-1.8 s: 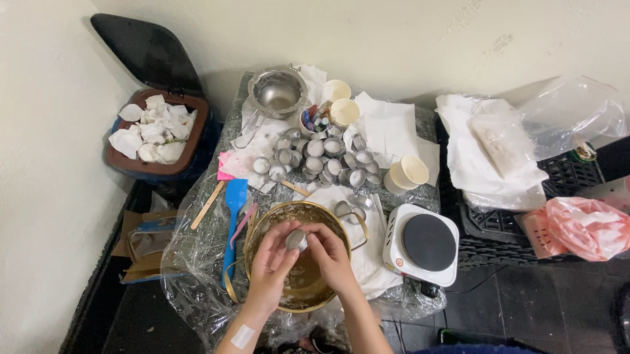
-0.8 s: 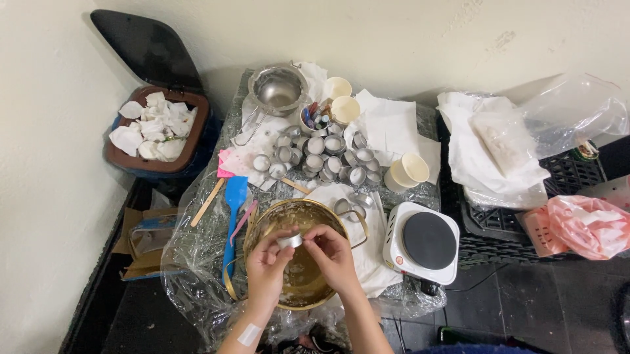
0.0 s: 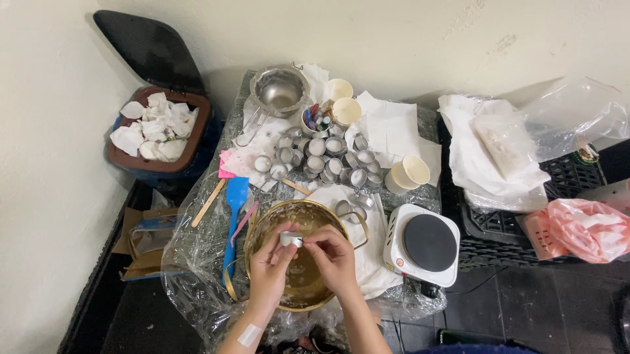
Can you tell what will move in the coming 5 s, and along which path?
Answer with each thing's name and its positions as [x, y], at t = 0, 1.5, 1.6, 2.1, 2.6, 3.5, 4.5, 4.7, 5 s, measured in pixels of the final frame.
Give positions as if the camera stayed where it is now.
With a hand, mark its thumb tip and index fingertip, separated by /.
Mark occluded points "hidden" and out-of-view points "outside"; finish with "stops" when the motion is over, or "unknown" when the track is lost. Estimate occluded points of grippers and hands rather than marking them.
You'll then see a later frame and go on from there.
small aluminum tealight cup: [291, 239] [290, 234] [288, 235] [289, 235] [292, 235] [294, 239] [296, 244] [310, 243] [345, 211]
left hand: [293, 246]/[289, 224] [290, 247]/[282, 232] [291, 248]/[276, 227] [296, 251]/[271, 227] [291, 246]/[287, 231] [301, 254]/[272, 222] [300, 260]/[296, 218] [302, 266]/[308, 221] [317, 264]/[308, 224]
right hand: [306, 246]/[306, 243] [306, 244]/[308, 241] [306, 244]/[308, 241] [304, 247]/[306, 239] [306, 246]/[302, 238] [305, 248]/[304, 243] [323, 236]/[324, 228] [300, 251]/[310, 231] [340, 219]/[346, 204]

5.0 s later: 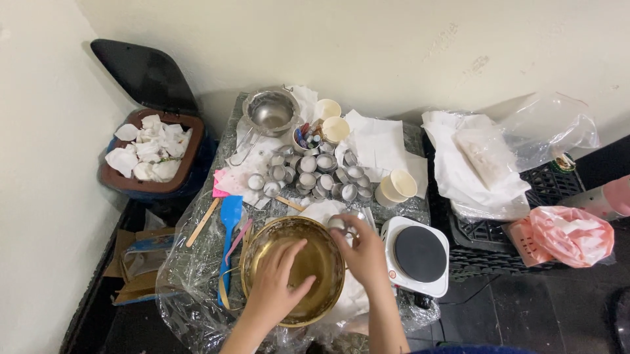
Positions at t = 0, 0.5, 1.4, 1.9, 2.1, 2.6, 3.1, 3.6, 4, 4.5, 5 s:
small aluminum tealight cup: [338, 225] [338, 218] [340, 206] stops
left hand: [312, 278]/[302, 239] [309, 283]/[301, 251] [300, 268]/[286, 241] [297, 270]/[290, 241] [296, 269]/[289, 241] [292, 270]/[290, 238] [293, 278]/[294, 240] [299, 282]/[303, 247] [301, 278]/[295, 251] [297, 279]/[293, 257] [298, 270]/[296, 250]
right hand: [333, 234]/[338, 218] [335, 207]/[338, 197] [308, 254]/[302, 262] [310, 256]/[302, 253] [313, 260]/[310, 257] [302, 272]/[303, 264] [300, 277]/[301, 272] [306, 271]/[307, 267] [312, 260]/[309, 251] [308, 270]/[303, 248] [310, 265]/[306, 248]

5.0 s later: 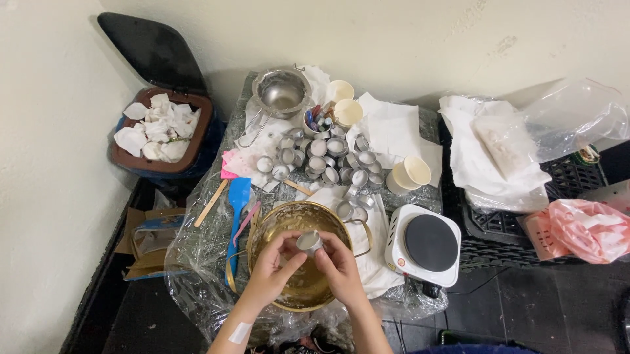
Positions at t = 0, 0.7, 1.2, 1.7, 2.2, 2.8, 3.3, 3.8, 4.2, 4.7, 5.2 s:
small aluminum tealight cup: [309, 242] [298, 238] [297, 238] [302, 240] [304, 239] [302, 240] [301, 243] [304, 242] [300, 239] [303, 240] [306, 242]
left hand: [305, 257]/[303, 237] [285, 236]/[292, 229] [290, 240]/[295, 226] [305, 254]/[298, 229] [306, 255]/[304, 229] [306, 254]/[297, 225] [304, 254]/[290, 235] [299, 252]/[292, 226] [301, 250]/[295, 226] [304, 253]/[293, 229] [310, 257]/[306, 238]
right hand: [318, 253]/[314, 235] [317, 248]/[317, 246] [314, 250]/[312, 248] [315, 252]/[314, 247] [317, 254]/[314, 250] [318, 251]/[314, 246] [314, 252]/[310, 247] [317, 252]/[315, 248] stops

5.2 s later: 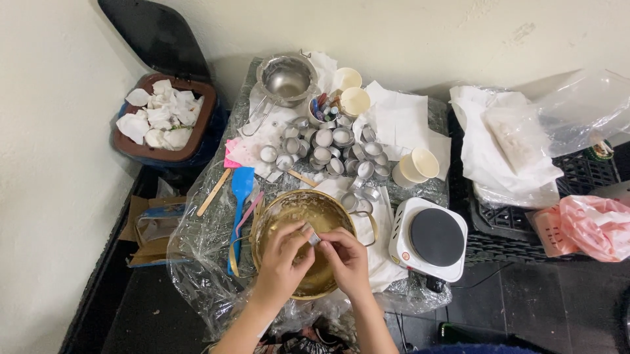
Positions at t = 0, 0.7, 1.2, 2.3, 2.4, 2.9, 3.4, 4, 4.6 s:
small aluminum tealight cup: [310, 234] [308, 235] [313, 232] [293, 230] [291, 229] [300, 233] [299, 230] [300, 232] [310, 243]
left hand: [314, 250]/[311, 230] [310, 245]/[300, 224] [318, 249]/[305, 218] [295, 240]/[289, 217] [294, 240]/[287, 218] [303, 239]/[300, 218] [303, 240]/[296, 210] [302, 241]/[301, 215] [311, 254]/[314, 228]
right hand: [323, 245]/[320, 237] [320, 245]/[317, 239] [325, 244]/[323, 240] [313, 236]/[320, 238] [328, 230]/[328, 226] [318, 241]/[316, 234] [315, 246]/[313, 238] [313, 247]/[308, 237] [322, 238]/[319, 230]

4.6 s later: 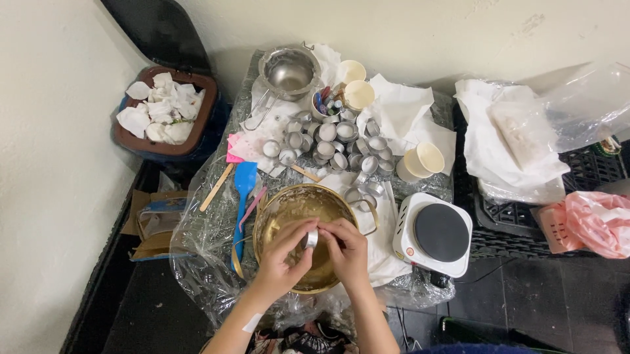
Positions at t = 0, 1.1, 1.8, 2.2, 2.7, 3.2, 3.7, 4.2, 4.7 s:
small aluminum tealight cup: [311, 238] [291, 232] [296, 234] [303, 240] [339, 217] hidden hidden hidden hidden
small aluminum tealight cup: hidden hidden hidden hidden hidden hidden [304, 194] [301, 221] [302, 218]
left hand: [312, 249]/[315, 222] [275, 227]/[293, 213] [286, 233]/[302, 218] [297, 235]/[313, 222] [316, 228]/[314, 204] [314, 235]/[314, 213] [303, 228]/[288, 197] [310, 232]/[288, 196] [307, 232]/[298, 202]
right hand: [323, 232]/[320, 225] [314, 238]/[313, 230] [315, 237]/[316, 233] [316, 241]/[318, 236] [323, 231]/[342, 208] [338, 162]/[343, 146] [322, 196]/[316, 198] [327, 218]/[317, 220] [336, 216]/[322, 207]

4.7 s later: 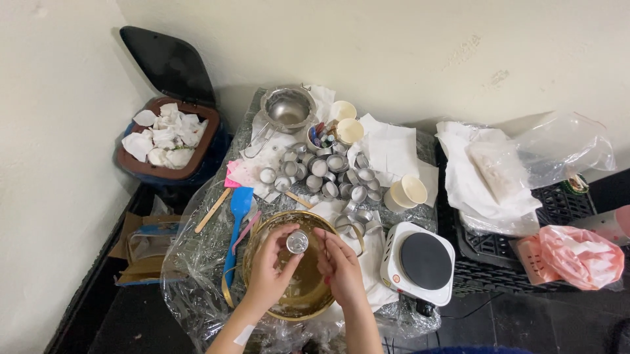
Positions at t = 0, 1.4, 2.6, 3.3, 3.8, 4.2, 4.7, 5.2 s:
small aluminum tealight cup: [297, 242] [300, 246] [299, 260] [297, 263] [286, 246] [283, 241] [288, 247] [295, 253]
left hand: [301, 256]/[294, 226] [302, 258]/[296, 235] [297, 272]/[304, 239] [292, 264]/[310, 241] [278, 249]/[291, 233] [272, 239]/[287, 234] [283, 246]/[296, 243] [288, 255]/[302, 244]
right hand: [329, 242]/[316, 233] [314, 256]/[314, 249] [314, 257]/[315, 255] [310, 261]/[311, 261] [311, 253]/[303, 238] [308, 252]/[310, 249] [313, 256]/[313, 250] [311, 259]/[311, 254]

